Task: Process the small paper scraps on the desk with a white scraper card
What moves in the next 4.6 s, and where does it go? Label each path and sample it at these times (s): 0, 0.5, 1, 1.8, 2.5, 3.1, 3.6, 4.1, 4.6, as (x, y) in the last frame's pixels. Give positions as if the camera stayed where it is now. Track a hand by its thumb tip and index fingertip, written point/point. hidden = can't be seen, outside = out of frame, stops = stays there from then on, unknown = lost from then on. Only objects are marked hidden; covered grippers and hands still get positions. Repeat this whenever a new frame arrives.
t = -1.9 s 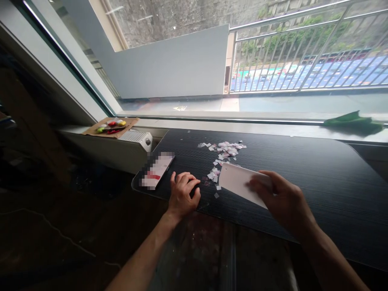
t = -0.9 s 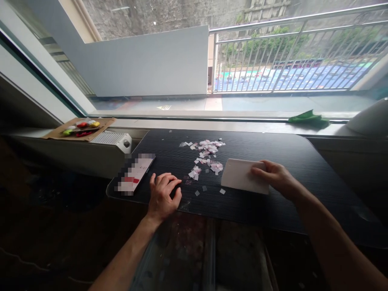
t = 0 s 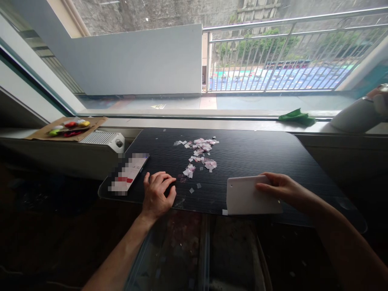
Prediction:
white scraper card: (253, 196) (246, 192) (252, 190) (252, 203) (213, 183) (208, 193) (212, 196) (212, 194) (215, 173)
translucent gray scrap: (192, 190) (192, 190) (192, 190) (192, 190) (187, 199) (184, 204) (182, 208) hidden hidden
translucent gray scrap: (199, 185) (199, 185) (199, 185) (199, 185) (192, 201) hidden hidden hidden hidden
right hand: (254, 183)/(256, 188) (248, 182)/(250, 185) (257, 182)/(256, 184) (255, 198)/(257, 196) (218, 178)/(219, 177) (213, 184)/(214, 184) (216, 185)/(215, 186) (215, 188)/(217, 188) (215, 170)/(218, 169)

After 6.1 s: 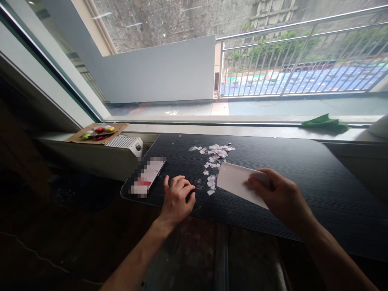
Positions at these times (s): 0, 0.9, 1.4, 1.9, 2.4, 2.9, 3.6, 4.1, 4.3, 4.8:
white scraper card: (243, 183) (249, 186) (259, 189) (249, 185) (272, 192) (262, 203) (228, 187) (247, 191) (266, 195) (276, 203)
small white paper scrap: (212, 187) (221, 190) (216, 193) (216, 193) (240, 206) (239, 222) hidden hidden hidden hidden
small white paper scrap: (211, 192) (211, 192) (211, 192) (211, 192) (211, 192) (211, 192) (201, 198) (217, 201) (233, 206) (251, 219)
left hand: (193, 192)/(197, 190) (209, 197)/(216, 190) (209, 200)/(215, 195) (179, 181)/(183, 179) (179, 184)/(182, 182) stops
right hand: (247, 180)/(248, 178) (256, 182)/(255, 181) (264, 184)/(264, 184) (254, 180)/(254, 180) (283, 183)/(280, 185) (264, 192)/(265, 196) (231, 184)/(232, 183) (252, 187)/(252, 186) (267, 189)/(267, 188) (277, 192)/(277, 194)

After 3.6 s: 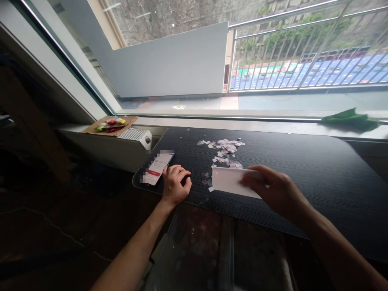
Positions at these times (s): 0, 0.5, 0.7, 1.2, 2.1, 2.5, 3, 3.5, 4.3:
white scraper card: (238, 182) (257, 187) (277, 191) (288, 200) (282, 192) (246, 190) (239, 185) (244, 184) (235, 204)
small white paper scrap: (211, 189) (226, 194) (243, 199) (261, 214) hidden hidden hidden hidden hidden
clear film scrap: hidden (210, 183) (210, 183) (210, 183) (210, 183) (210, 183) (211, 190) (213, 199) hidden
right hand: (241, 179)/(242, 178) (263, 182)/(263, 182) (280, 185)/(279, 184) (290, 189)/(289, 192) (292, 185)/(289, 186) (255, 182)/(255, 182) (246, 177)/(245, 177) (251, 178)/(251, 178) (240, 193)/(239, 195)

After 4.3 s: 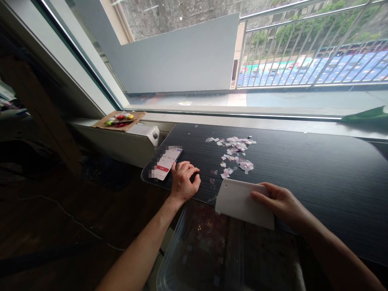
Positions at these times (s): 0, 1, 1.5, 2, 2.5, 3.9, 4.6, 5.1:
white scraper card: (245, 203) (255, 175) (236, 178) (238, 185) (239, 193) (257, 184) (274, 186) (286, 193)
small white paper scrap: hidden hidden hidden hidden hidden (227, 177) (230, 188) (230, 188)
left hand: (197, 175)/(200, 173) (196, 174)/(200, 173) (196, 174)/(200, 173) (197, 175)/(200, 173) (197, 175)/(200, 173) (194, 173)/(198, 173) (195, 174)/(199, 174) (237, 190)/(244, 184)
right hand: (251, 193)/(248, 194) (261, 175)/(262, 172) (244, 178)/(244, 177) (245, 179)/(244, 179) (246, 185)/(245, 185) (269, 183)/(268, 182) (285, 183)/(284, 181) (297, 189)/(296, 188)

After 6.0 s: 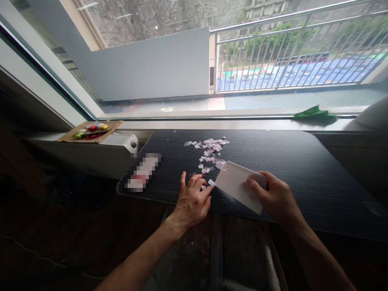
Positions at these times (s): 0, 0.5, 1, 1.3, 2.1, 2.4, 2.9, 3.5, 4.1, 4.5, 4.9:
white scraper card: (241, 185) (236, 182) (251, 182) (268, 195) (259, 195) (270, 204) (224, 180) (230, 170) (248, 178) (264, 189) (266, 189)
square white paper scrap: (212, 183) (211, 184) (226, 185) (235, 200) (244, 209) hidden hidden hidden hidden hidden hidden
small white paper scrap: (204, 188) (204, 188) (204, 188) (204, 188) (204, 188) (204, 188) (202, 188) (210, 177) (221, 180) (221, 180) (235, 195)
left hand: (208, 196)/(214, 189) (208, 197)/(215, 190) (209, 198)/(213, 191) (204, 192)/(208, 186) (184, 182)/(187, 181) (184, 182)/(187, 181) (185, 183)/(189, 182) (186, 184)/(190, 183) (212, 193)/(217, 186) (200, 190)/(205, 186) (191, 182)/(195, 180)
right hand: (247, 179)/(246, 179) (244, 179)/(244, 177) (255, 178)/(255, 177) (271, 186)/(270, 186) (263, 185)/(264, 188) (274, 194)/(273, 196) (226, 177)/(226, 176) (235, 164)/(235, 164) (252, 172)/(252, 172) (266, 178)/(266, 180) (266, 180)/(266, 180)

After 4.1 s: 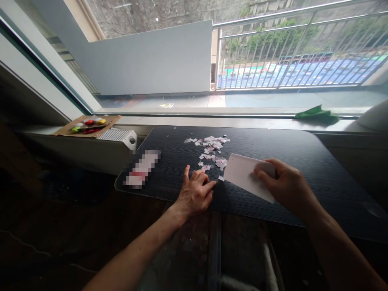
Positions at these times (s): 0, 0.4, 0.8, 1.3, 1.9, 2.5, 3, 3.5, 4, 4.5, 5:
white scraper card: (249, 176) (264, 188) (267, 188) (269, 188) (264, 201) (232, 176) (222, 180) (214, 182) (215, 184) (217, 187) (218, 193)
small white paper scrap: (221, 178) (221, 178) (235, 194) (239, 199) hidden hidden hidden hidden hidden hidden hidden
clear film scrap: hidden hidden (203, 183) (203, 183) (203, 183) (203, 183) (196, 185) (194, 194) (194, 198) hidden hidden
left hand: (212, 191)/(217, 184) (200, 188)/(205, 184) (191, 179)/(195, 177) (190, 180)/(193, 178) (190, 180)/(193, 178) (185, 177)/(189, 170) stops
right hand: (253, 170)/(253, 170) (268, 177)/(267, 179) (267, 179)/(267, 179) (273, 181)/(274, 182) (268, 190)/(268, 194) (239, 171)/(240, 172) (228, 175)/(229, 174) (217, 176)/(220, 177) (218, 177)/(221, 178) (219, 178)/(221, 181) (220, 185)/(222, 187)

